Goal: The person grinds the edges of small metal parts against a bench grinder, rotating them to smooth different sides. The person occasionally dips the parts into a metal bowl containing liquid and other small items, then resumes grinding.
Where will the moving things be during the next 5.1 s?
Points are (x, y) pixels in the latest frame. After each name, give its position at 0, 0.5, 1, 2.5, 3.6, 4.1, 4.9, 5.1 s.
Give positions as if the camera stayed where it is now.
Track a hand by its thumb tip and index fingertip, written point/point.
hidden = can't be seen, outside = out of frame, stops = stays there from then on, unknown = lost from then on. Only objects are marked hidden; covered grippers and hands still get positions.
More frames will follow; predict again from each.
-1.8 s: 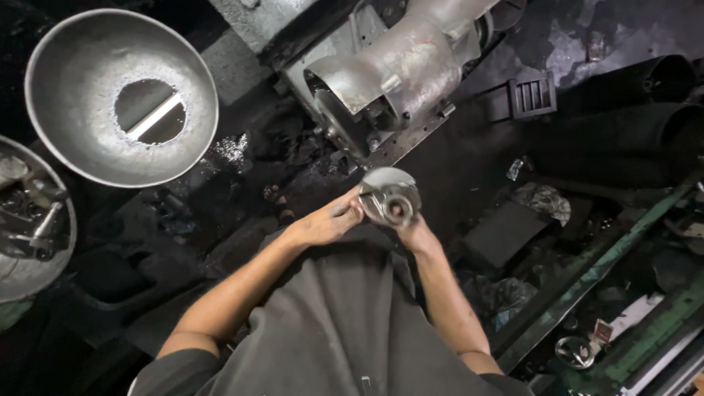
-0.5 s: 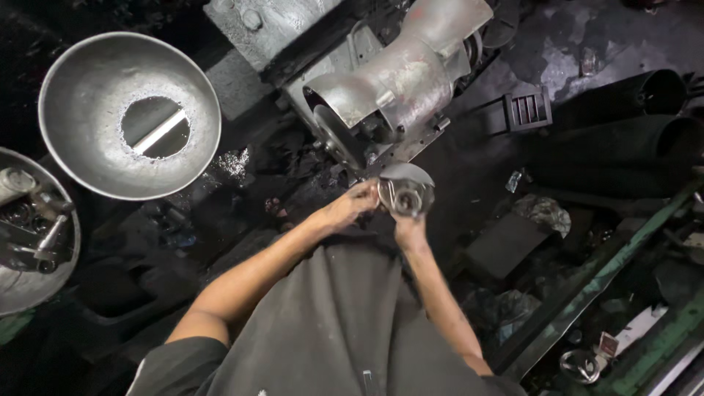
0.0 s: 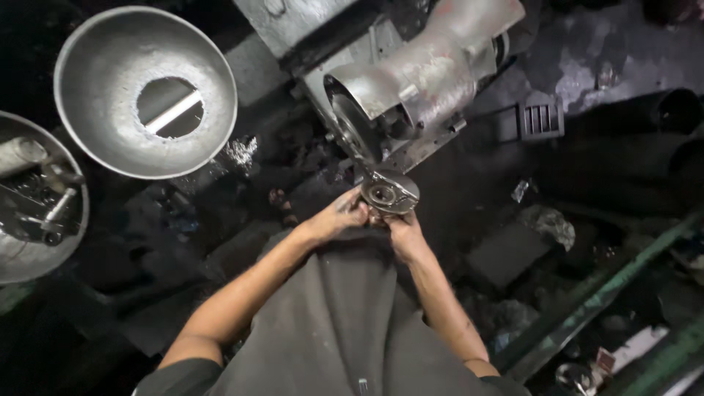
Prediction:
round metal crank disc with shaft: (389, 192) (358, 168) (368, 174) (389, 173) (380, 166) (371, 179) (365, 172) (369, 172)
left hand: (367, 211)/(379, 187) (347, 175)/(353, 157) (352, 178)/(365, 170) (370, 176)/(376, 167) (360, 183)/(364, 175) (350, 194)/(353, 189) (353, 175)/(366, 166) (356, 174)/(370, 166)
right hand: (381, 208)/(381, 195) (349, 176)/(343, 168) (364, 181)/(358, 189) (397, 182)/(388, 153) (381, 166)/(386, 142) (365, 182)/(369, 159) (358, 184)/(348, 172) (363, 187)/(354, 172)

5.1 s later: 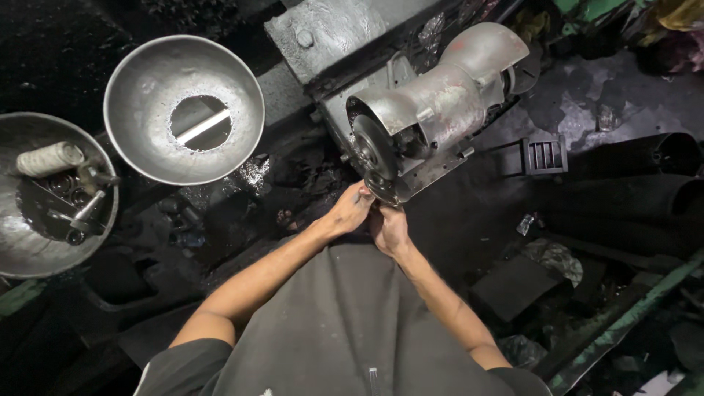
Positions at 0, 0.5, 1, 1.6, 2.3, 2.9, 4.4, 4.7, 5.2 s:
round metal crank disc with shaft: (383, 191) (379, 187) (371, 178) (376, 182) (388, 198) (392, 181) (386, 190) (380, 192) (383, 219)
left hand: (372, 191)/(384, 185) (368, 190)/(379, 182) (370, 176)/(361, 170) (375, 181)/(368, 183) (381, 217)/(381, 189) (380, 189)/(383, 187) (379, 201)/(380, 186) (372, 212)/(369, 184) (359, 227)/(367, 206)
right hand: (376, 206)/(369, 191) (374, 201)/(364, 187) (367, 186)/(355, 176) (375, 188)/(368, 187) (387, 209)/(379, 208) (395, 193)/(391, 193) (377, 201)/(375, 200) (370, 207)/(369, 198) (383, 211)/(368, 210)

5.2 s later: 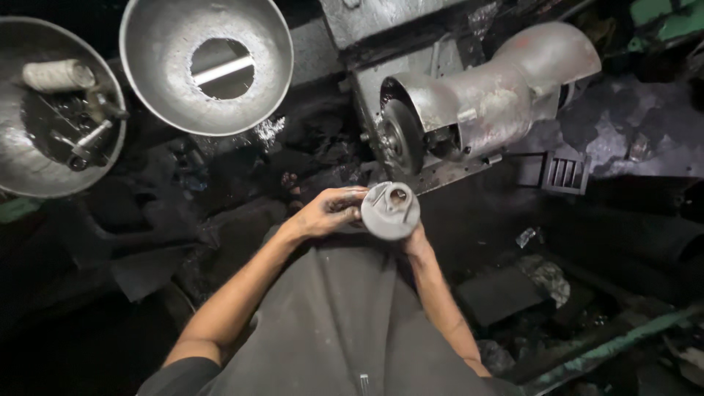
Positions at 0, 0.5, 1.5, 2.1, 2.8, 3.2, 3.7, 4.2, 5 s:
round metal crank disc with shaft: (391, 210) (414, 196) (434, 214) (422, 183) (430, 225) (419, 178) (428, 200) (397, 197) (400, 180)
left hand: (365, 214)/(377, 195) (405, 210)/(412, 190) (414, 231)/(431, 208) (414, 182)/(411, 187) (402, 227)/(416, 208) (393, 182)/(400, 178) (395, 204)/(403, 194) (376, 208)/(387, 185) (391, 187)/(409, 169)
right hand: (392, 202)/(377, 196) (421, 198)/(402, 191) (437, 201)/(424, 196) (420, 185)/(404, 186) (434, 220)/(434, 201) (425, 187)/(416, 166) (428, 202)/(431, 178) (406, 201)/(391, 202) (416, 181)/(411, 175)

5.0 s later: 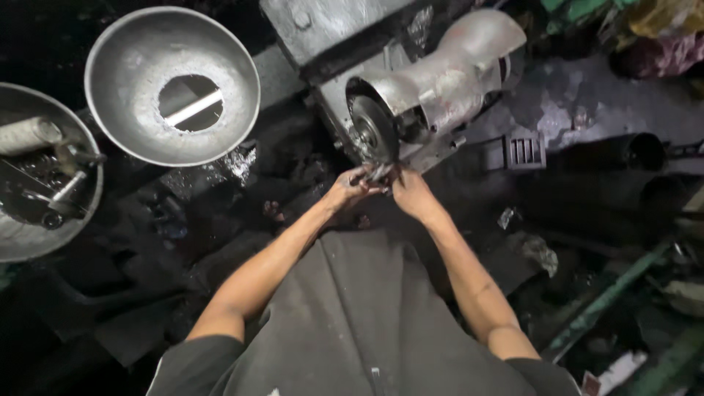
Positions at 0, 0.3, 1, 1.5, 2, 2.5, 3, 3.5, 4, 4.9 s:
round metal crank disc with shaft: (381, 174) (377, 174) (367, 175) (376, 178) (373, 171) (381, 171) (384, 180) (391, 172) (395, 176) (383, 174)
left hand: (374, 180)/(387, 162) (366, 179)/(376, 169) (356, 180)/(369, 176) (369, 185)/(374, 189) (367, 170)/(376, 189) (374, 172)/(374, 189) (368, 186)/(375, 184) (383, 173)/(385, 176) (379, 184)/(378, 182) (377, 173)/(382, 169)
right hand: (396, 172)/(389, 168) (386, 174)/(379, 176) (377, 182)/(370, 188) (386, 178)/(384, 191) (383, 172)/(383, 188) (393, 172)/(386, 183) (401, 178)/(387, 193) (409, 164)/(400, 179) (405, 175)/(393, 193) (398, 169)/(385, 182)

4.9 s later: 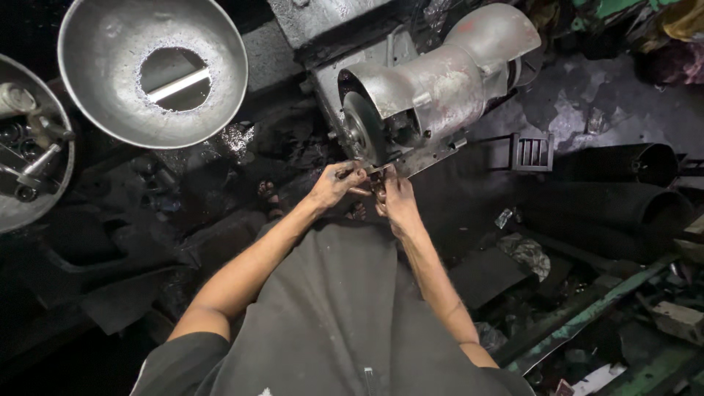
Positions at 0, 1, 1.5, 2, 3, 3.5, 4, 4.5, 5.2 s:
round metal crank disc with shaft: (374, 172) (357, 202) (394, 186) (387, 175) (346, 218) (352, 172) (343, 174) (347, 177) (360, 188)
left hand: (367, 171)/(374, 166) (339, 236)/(353, 188) (369, 189)/(378, 180) (369, 181)/(378, 174) (333, 232)/(351, 196) (342, 182)/(346, 173) (342, 190)/(333, 180) (342, 194)/(341, 179) (346, 204)/(351, 181)
right hand: (390, 168)/(376, 180) (375, 209)/(359, 207) (391, 193)/(391, 177) (379, 180)/(380, 163) (365, 188)/(332, 198) (361, 180)/(358, 189) (356, 177)/(353, 190) (363, 177)/(363, 195) (375, 191)/(367, 203)

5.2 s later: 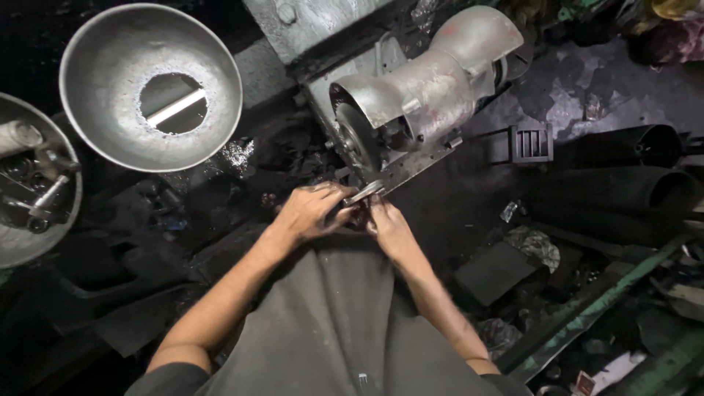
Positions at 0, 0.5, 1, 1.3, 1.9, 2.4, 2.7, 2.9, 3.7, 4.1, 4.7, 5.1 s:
round metal crank disc with shaft: (361, 195) (351, 181) (368, 185) (348, 194) (350, 181) (348, 187) (328, 194) (324, 194) (342, 195) (347, 183) (356, 188) (348, 195)
left hand: (348, 211)/(351, 188) (350, 193)/(346, 182) (363, 197)/(357, 184) (343, 211)/(344, 188) (352, 186)/(350, 176) (343, 200)/(343, 186) (325, 201)/(323, 193) (325, 204)/(325, 195) (339, 218)/(335, 206) (344, 196)/(344, 179) (364, 188)/(357, 182) (344, 219)/(350, 189)
right hand: (376, 196)/(368, 209) (368, 180)/(366, 200) (385, 188)/(377, 207) (369, 191)/(359, 211) (369, 183)/(363, 200) (361, 202)/(359, 206) (336, 205)/(328, 220) (335, 204)/(329, 213) (351, 203)/(350, 196) (362, 188)/(360, 205) (375, 187)/(369, 203) (365, 197)/(361, 214)

